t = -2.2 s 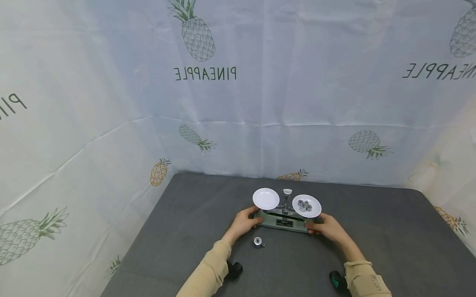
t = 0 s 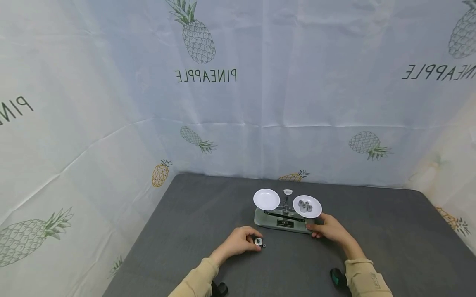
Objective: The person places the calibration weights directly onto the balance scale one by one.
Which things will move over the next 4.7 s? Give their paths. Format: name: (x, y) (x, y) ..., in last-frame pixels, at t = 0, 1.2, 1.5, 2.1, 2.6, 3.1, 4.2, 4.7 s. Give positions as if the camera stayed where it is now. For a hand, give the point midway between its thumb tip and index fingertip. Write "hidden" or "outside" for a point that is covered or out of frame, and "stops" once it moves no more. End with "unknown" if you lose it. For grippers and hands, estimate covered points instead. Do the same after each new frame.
large silver calibration weight: (258, 242) (255, 238) (253, 228) (255, 202) (263, 193) (266, 194) (266, 196) (265, 198)
left hand: (262, 248) (258, 242) (255, 233) (257, 207) (265, 195) (267, 196) (266, 201) (265, 219)

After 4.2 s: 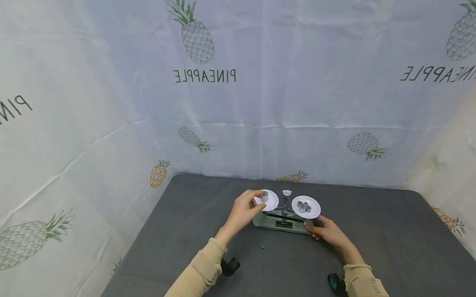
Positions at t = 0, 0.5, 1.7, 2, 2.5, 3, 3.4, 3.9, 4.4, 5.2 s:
small silver calibration weight: (263, 247) (263, 247) (263, 247) (263, 246) (260, 232) (256, 216) (258, 213) (261, 209) (263, 206) (263, 206)
left hand: (266, 201) (264, 219) (267, 250) (264, 251) (264, 250) (258, 219) (262, 207) (265, 207) (260, 206) (253, 207)

